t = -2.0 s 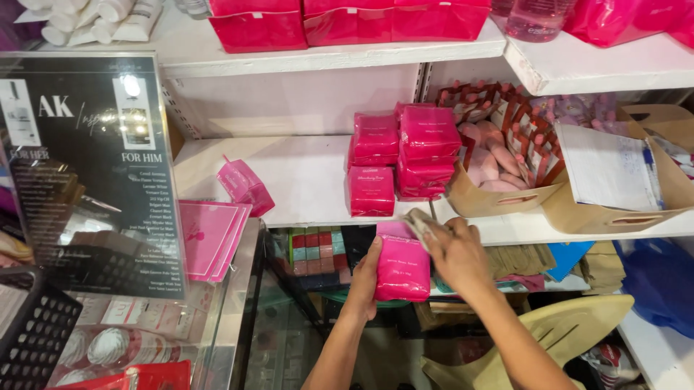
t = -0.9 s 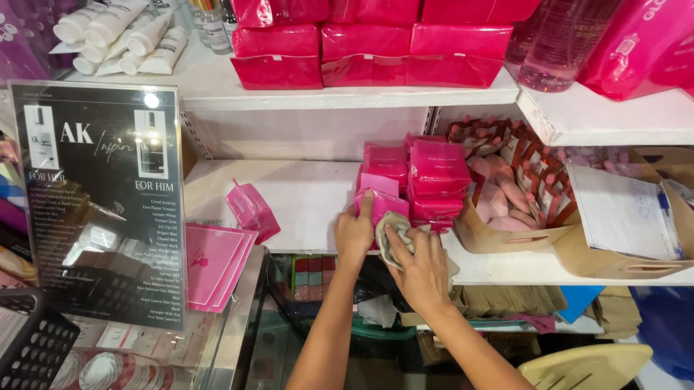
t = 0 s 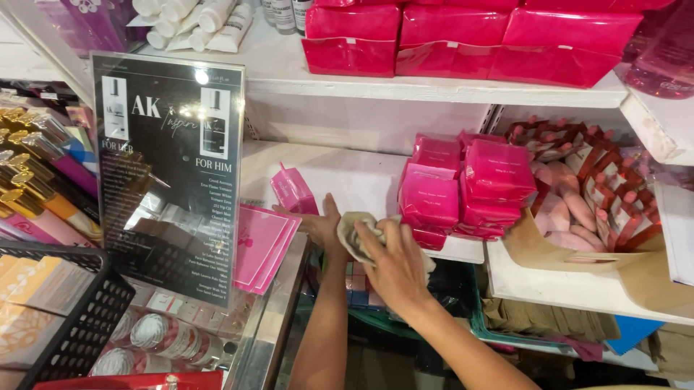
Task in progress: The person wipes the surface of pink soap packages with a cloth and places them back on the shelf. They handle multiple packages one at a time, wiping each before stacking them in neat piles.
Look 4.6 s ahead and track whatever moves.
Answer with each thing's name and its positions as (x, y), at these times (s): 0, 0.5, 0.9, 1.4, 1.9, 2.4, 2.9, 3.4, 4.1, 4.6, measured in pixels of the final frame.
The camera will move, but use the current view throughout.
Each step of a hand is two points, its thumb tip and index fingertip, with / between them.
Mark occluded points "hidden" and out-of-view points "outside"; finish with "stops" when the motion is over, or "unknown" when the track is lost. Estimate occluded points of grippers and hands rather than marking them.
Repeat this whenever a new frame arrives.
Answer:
beige wiping cloth: (363, 236) (393, 240) (417, 225) (397, 282) (440, 289) (528, 323) outside (529, 343) (577, 336) (578, 264)
pink soap package: (294, 192) (335, 198) (370, 250) (389, 305) (429, 311) (481, 324) (534, 337) (512, 310) (505, 329) (502, 320)
left hand: (329, 194)/(271, 206) (344, 199)/(307, 197) (343, 235)/(363, 228) (376, 271)/(393, 269) (412, 269)/(435, 276) (455, 283)/(474, 292) (517, 298)/(495, 277) (495, 295)/(525, 304) (474, 295)/(525, 319) (468, 291)/(516, 310)
right hand: (367, 262)/(356, 223) (382, 240)/(394, 214) (420, 221)/(417, 202) (391, 290)/(393, 265) (450, 312)/(449, 282) (537, 310)/(533, 297) (565, 344)/(512, 333) (502, 370)/(524, 334) (573, 320)/(579, 304) (558, 278)/(602, 274)

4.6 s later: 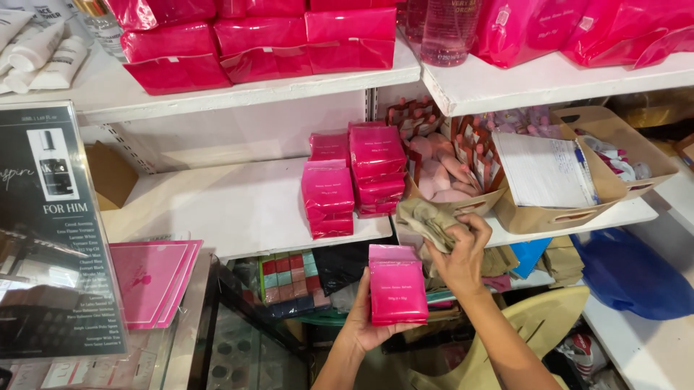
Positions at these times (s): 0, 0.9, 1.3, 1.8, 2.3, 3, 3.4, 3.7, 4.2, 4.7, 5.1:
beige wiping cloth: (432, 222) (417, 233) (420, 240) (402, 252) stops
pink soap package: (397, 287) (339, 271) (276, 240) (264, 218) (265, 214) (255, 221) (240, 227) (244, 226) (246, 205) (222, 214) (219, 209)
pink soap package: (376, 148) (376, 148) (376, 148) (376, 148) (376, 148) (376, 148) (371, 150) (370, 150) (303, 199) (266, 223) (261, 213)
left hand: (362, 270)/(408, 276) (311, 264)/(368, 260) (270, 246)/(284, 237) (275, 227)/(256, 215) (275, 227)/(253, 206) (281, 228)/(230, 206) (290, 233)/(232, 224) (286, 236)/(231, 225) (276, 218)/(241, 201) (254, 228)/(268, 229) (266, 230)/(246, 212)
right hand: (427, 238)/(452, 225) (397, 256)/(395, 234) (369, 250)/(367, 228) (353, 262)/(350, 239) (362, 268)/(359, 246) (360, 203)/(378, 161) (336, 177)/(370, 131) (348, 172)/(368, 137) (285, 230)/(302, 191) (268, 270)/(265, 237) (300, 239)/(318, 214)

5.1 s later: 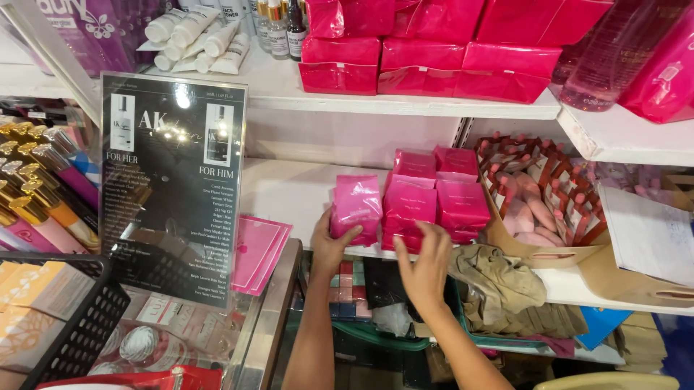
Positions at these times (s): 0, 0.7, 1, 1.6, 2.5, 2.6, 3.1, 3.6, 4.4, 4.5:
pink soap package: (410, 203) (410, 203) (410, 203) (413, 217) (360, 237) (360, 235) (348, 212) stops
pink soap package: (345, 198) (358, 185) (356, 166) (356, 140) stops
pink soap package: (357, 210) (364, 210) (359, 192) (353, 156) stops
pink soap package: (401, 238) (401, 238) (401, 238) (415, 191) (361, 202) (361, 200) (351, 179) stops
left hand: (359, 227)/(340, 206) (368, 237)/(333, 213) (361, 215)/(333, 192) (407, 211)/(395, 209) (355, 250)/(343, 213) (356, 247)/(339, 211) (353, 225)/(326, 210) (369, 217)/(314, 211) (411, 220)/(377, 194) (418, 217)/(377, 189)
right hand: (394, 243)/(416, 222) (406, 228)/(426, 225) (416, 221)/(424, 226) (417, 235)/(426, 227) (368, 265)/(383, 221) (366, 263)/(382, 219) (354, 232)/(368, 196) (361, 216)/(362, 197) (403, 177)/(427, 159) (401, 181)/(418, 165)

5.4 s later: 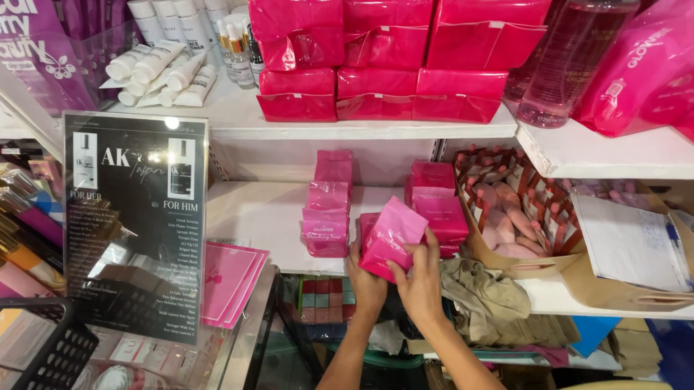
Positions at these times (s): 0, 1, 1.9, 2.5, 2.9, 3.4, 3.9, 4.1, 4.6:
pink soap package: (393, 238) (468, 268) (413, 265) (376, 243) (375, 231) (371, 202) (364, 189) stops
pink soap package: (369, 227) (391, 237) (380, 221) (371, 204) (373, 194) (370, 172) (361, 160) stops
left hand: (389, 259)/(360, 238) (396, 249)/(377, 232) (376, 242)/(358, 217) (366, 265)/(353, 251) (367, 257)/(353, 244) (368, 249)/(360, 225) (370, 244)/(355, 215) (375, 241)/(354, 214) (380, 234)/(366, 217)
right hand: (391, 262)/(409, 244) (474, 290)/(488, 293) (421, 281)/(431, 282) (382, 258)/(393, 254) (379, 254)/(399, 231) (372, 225)/(401, 200) (367, 205)/(370, 186) (368, 209)/(383, 182) (409, 235)/(418, 216)

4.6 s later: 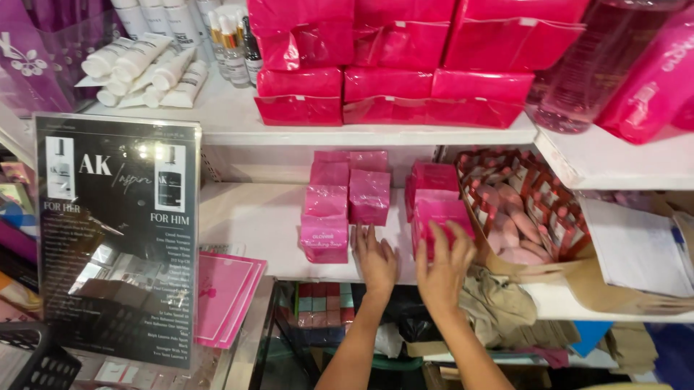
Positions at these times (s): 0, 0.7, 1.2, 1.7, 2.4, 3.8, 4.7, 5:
pink soap package: (324, 238) (324, 238) (324, 238) (324, 238) (324, 242) (326, 241) (321, 255) (317, 245)
pink soap package: (332, 157) (332, 157) (332, 157) (332, 157) (332, 157) (332, 157) (329, 176) (326, 173)
pink soap package: (330, 174) (330, 174) (330, 174) (330, 174) (330, 174) (330, 174) (327, 191) (324, 186)
pink soap package: (326, 202) (326, 202) (326, 202) (326, 202) (326, 202) (326, 202) (324, 216) (320, 209)
pink soap package: (369, 161) (369, 161) (369, 161) (369, 161) (369, 161) (369, 161) (364, 179) (360, 175)
pink soap package: (442, 222) (433, 232) (383, 238) (373, 233) (371, 229) (371, 229) (367, 237) (363, 229)
left hand: (386, 241)/(371, 224) (419, 250)/(418, 237) (367, 267)/(362, 254) (363, 271)/(351, 252) (348, 264)/(340, 260) (355, 264)/(299, 248) (362, 258)/(303, 246) (370, 254)/(319, 238)
right hand: (420, 246)/(430, 225) (432, 259)/(466, 233) (393, 275)/(394, 258) (377, 271)/(377, 247) (395, 256)/(394, 238) (401, 253)/(404, 228) (397, 186)/(372, 197) (390, 180)/(372, 187)

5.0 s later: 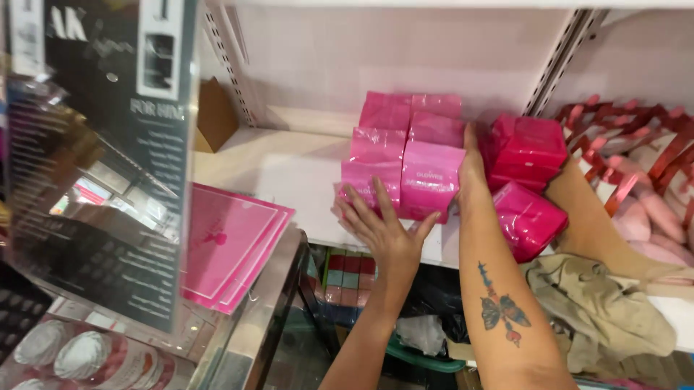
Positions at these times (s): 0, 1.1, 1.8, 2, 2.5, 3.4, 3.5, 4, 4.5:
pink soap package: (370, 187) (305, 172) (266, 168) (265, 168) (259, 182) stops
pink soap package: (388, 103) (333, 96) (284, 95) (287, 96) (281, 88) stops
pink soap package: (384, 119) (320, 112) (274, 109) (276, 109) (269, 109) stops
pink soap package: (376, 147) (313, 134) (268, 131) (270, 131) (261, 139) stops
pink soap package: (436, 131) (366, 120) (318, 119) stops
pink soap package: (436, 106) (377, 97) (325, 95) stops
pink soap package: (430, 181) (363, 166) (321, 164) (323, 166) (321, 170) (321, 170) (321, 170) (328, 158) (331, 141)
pink soap package: (527, 221) (527, 221) (527, 221) (527, 221) (527, 221) (434, 230) (433, 227) (419, 220) (382, 212)
left hand: (439, 213)/(373, 179) (332, 188)/(303, 166) (334, 176)/(268, 164) (329, 175)/(266, 166) (447, 222)/(406, 196) (412, 222)/(394, 194) (391, 210)/(366, 181) (347, 185)/(343, 164) (362, 220)/(341, 208)
right hand: (471, 125)/(441, 137) (401, 112)/(384, 113) (348, 108)/(328, 114) (351, 114)/(326, 127) (464, 196)/(484, 166) (453, 215)/(480, 193) (448, 216)/(473, 205) (433, 225)/(441, 224) (387, 238)/(407, 234)

